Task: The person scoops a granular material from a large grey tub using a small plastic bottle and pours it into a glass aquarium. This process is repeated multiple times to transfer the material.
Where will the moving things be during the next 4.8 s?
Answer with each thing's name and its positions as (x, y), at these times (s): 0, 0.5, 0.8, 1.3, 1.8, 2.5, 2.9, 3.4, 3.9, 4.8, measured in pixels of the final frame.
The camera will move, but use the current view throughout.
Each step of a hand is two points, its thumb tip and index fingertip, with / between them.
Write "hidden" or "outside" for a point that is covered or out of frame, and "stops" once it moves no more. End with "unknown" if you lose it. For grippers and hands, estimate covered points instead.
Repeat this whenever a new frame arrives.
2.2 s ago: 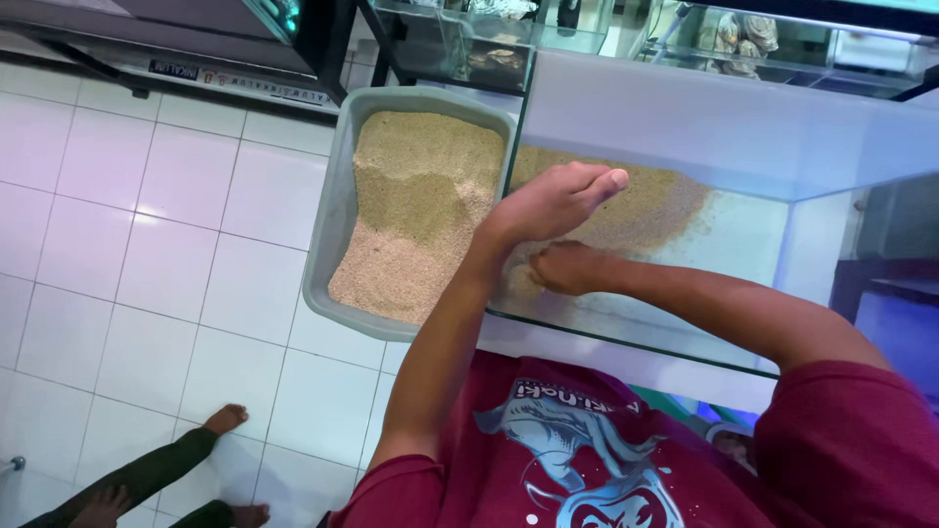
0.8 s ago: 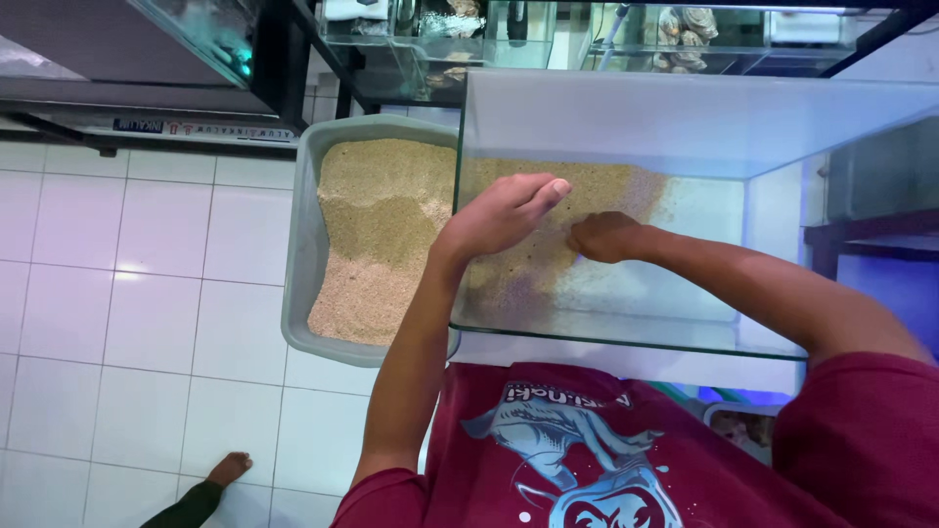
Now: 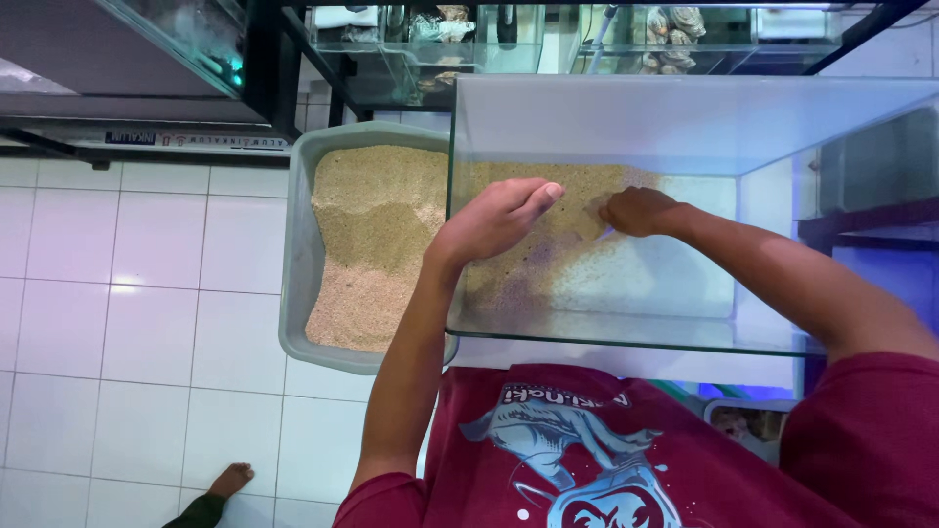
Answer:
small clear plastic bottle scoop with blue cap: (593, 219) (560, 240) (576, 232) (619, 205) (637, 182) (623, 209) (602, 222) (417, 270) (337, 282) (349, 310)
left hand: (552, 189)/(564, 203) (550, 189)/(561, 202) (552, 190)/(557, 209) (551, 189)/(558, 211) (555, 191)/(554, 216) (561, 187)/(578, 175) (553, 189)/(580, 162) (350, 232)/(413, 225) (270, 257)/(305, 244) (287, 321)/(303, 302)
right hand: (603, 214)/(623, 227) (565, 228)/(588, 248) (579, 224)/(604, 245) (625, 190)/(652, 217) (642, 163)/(666, 188) (633, 210)/(652, 203) (615, 251)/(623, 202) (425, 286)/(445, 257) (351, 303)/(354, 272) (358, 315)/(371, 317)

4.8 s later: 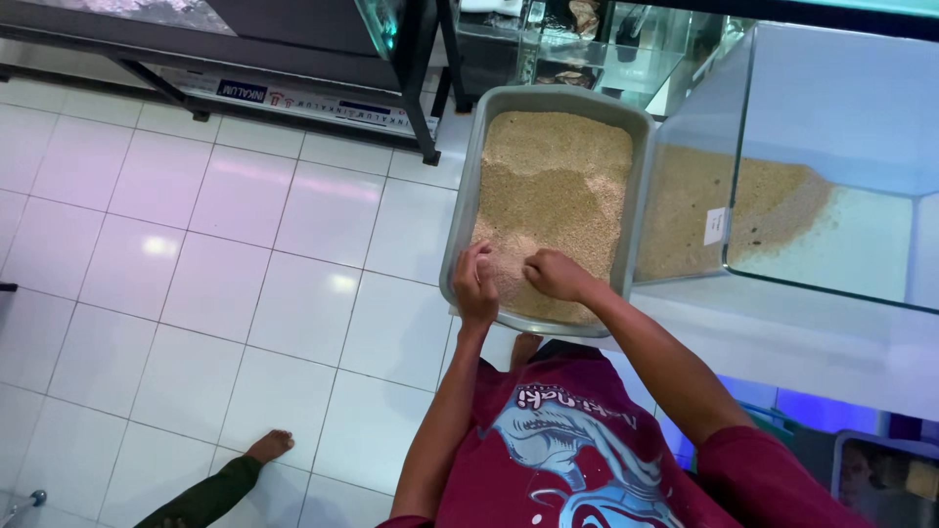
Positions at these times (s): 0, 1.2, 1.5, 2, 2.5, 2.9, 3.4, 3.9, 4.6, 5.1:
small clear plastic bottle scoop with blue cap: (509, 267) (637, 181) (776, 157) (902, 179) (772, 238) (693, 259) (716, 242) (763, 217) (831, 187) (841, 182)
left hand: (480, 257)/(490, 243) (572, 131)/(631, 114) (697, 84)/(769, 77) (905, 75)/outside (861, 138)/(848, 156) (857, 122)/(856, 135) (856, 125)/(850, 141) (867, 140)/(854, 153) (872, 152)/(855, 160) (876, 152)/(857, 160)
right hand: (521, 272)/(528, 277) (681, 164)/(673, 221) (842, 143)/(799, 206) outside (796, 222)/(814, 247) (709, 246)/(721, 256) (720, 237)/(744, 252) (777, 218)/(793, 232) (847, 181)/(870, 205) (868, 171)/(889, 198)

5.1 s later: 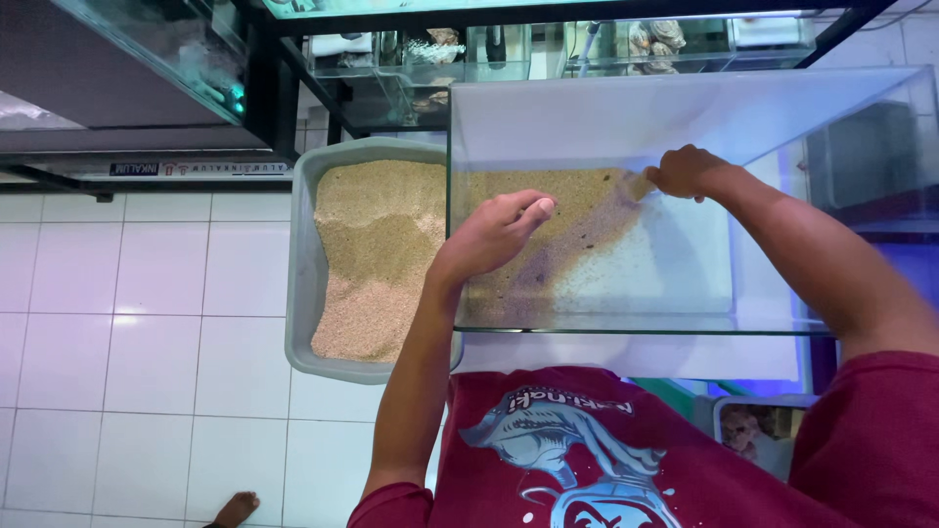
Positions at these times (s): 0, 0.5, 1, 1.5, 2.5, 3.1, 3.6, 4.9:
small clear plastic bottle scoop with blue cap: (632, 186) (574, 237) (601, 214) (615, 211) (450, 268) (357, 306) (375, 318) (320, 315)
left hand: (550, 202)/(561, 200) (548, 205)/(560, 206) (548, 206)/(561, 206) (553, 202)/(563, 198) (419, 214)/(457, 207) (308, 280)/(328, 267) (299, 319)/(319, 304) (258, 280)/(301, 262)
right hand: (647, 174)/(676, 194) (578, 230)/(609, 242) (599, 201)/(633, 215) (607, 198)/(653, 204) (452, 287)/(465, 251) (369, 321)/(373, 295) (385, 332)/(394, 322) (339, 306)/(360, 338)

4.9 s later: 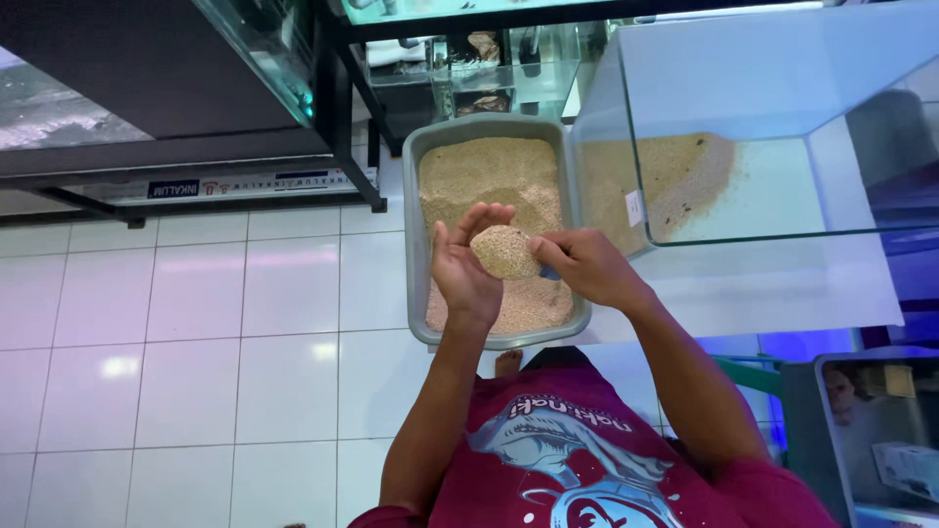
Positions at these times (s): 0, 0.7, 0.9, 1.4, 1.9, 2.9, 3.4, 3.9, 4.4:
small clear plastic bottle scoop with blue cap: (509, 252) (728, 123) (764, 109) (689, 177) (651, 221) (649, 234) (651, 198) (657, 212) (651, 210)
left hand: (435, 227)/(481, 205) (649, 64)/(705, 52) (688, 31)/(726, 30) (697, 52)/(708, 60) (705, 42)/(717, 52) stops
right hand: (533, 239)/(550, 273) (776, 99)/(788, 156) (807, 88)/(824, 134) (711, 158)/(726, 182) (663, 207)/(693, 215) (655, 219)/(684, 228) (662, 189)/(688, 197) (670, 205)/(690, 211) (667, 206)/(686, 208)

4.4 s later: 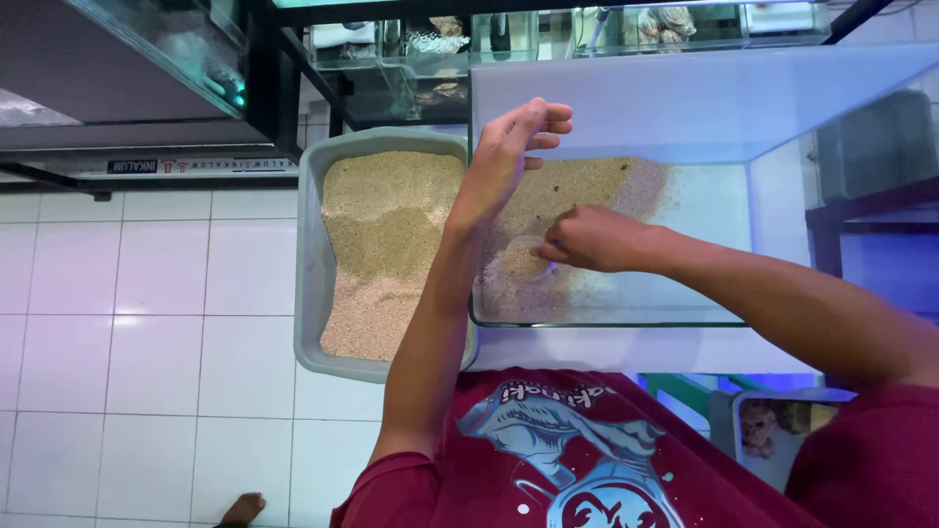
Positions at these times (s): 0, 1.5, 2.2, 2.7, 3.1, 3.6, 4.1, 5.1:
small clear plastic bottle scoop with blue cap: (527, 257) (564, 218) (578, 193) (568, 182) (555, 203) (360, 255) (386, 253) (374, 322)
left hand: (539, 99)/(569, 109) (542, 102)/(572, 111) (542, 104)/(570, 112) (550, 117)/(574, 116) (492, 132)/(526, 124) (308, 215)/(345, 208) (326, 278)/(340, 270) (305, 302)/(326, 288)
right hand: (540, 255)/(566, 255) (571, 215)/(602, 212) (592, 195)/(607, 167) (586, 178)/(597, 173) (574, 203)/(586, 188) (375, 273)/(379, 241) (403, 270)/(392, 243) (386, 322)/(394, 325)

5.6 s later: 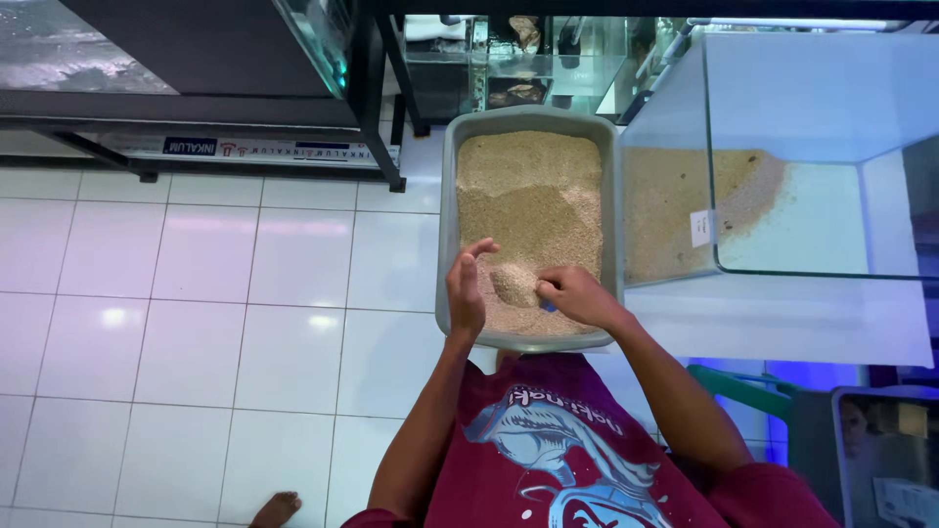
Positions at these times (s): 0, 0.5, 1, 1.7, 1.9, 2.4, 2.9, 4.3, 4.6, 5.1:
small clear plastic bottle scoop with blue cap: (518, 286) (546, 258) (636, 193) (868, 99) (823, 117) (733, 208) (766, 145) (790, 130) (811, 120) (821, 119)
left hand: (462, 253)/(492, 240) (483, 215)/(535, 203) (572, 137)/(634, 128) (842, 32)/(836, 54) (835, 67)/(810, 82) (817, 57)/(796, 74) (815, 51)/(797, 65) (825, 52)/(806, 66) stops
right hand: (540, 286)/(529, 289) (572, 259)/(563, 269) (677, 193)/(672, 220) (922, 86)/(902, 123) (868, 104)/(862, 138) (764, 196)/(773, 213) (796, 140)/(793, 163) (828, 116)/(818, 137) (853, 109)/(846, 130) (868, 115)/(854, 131)

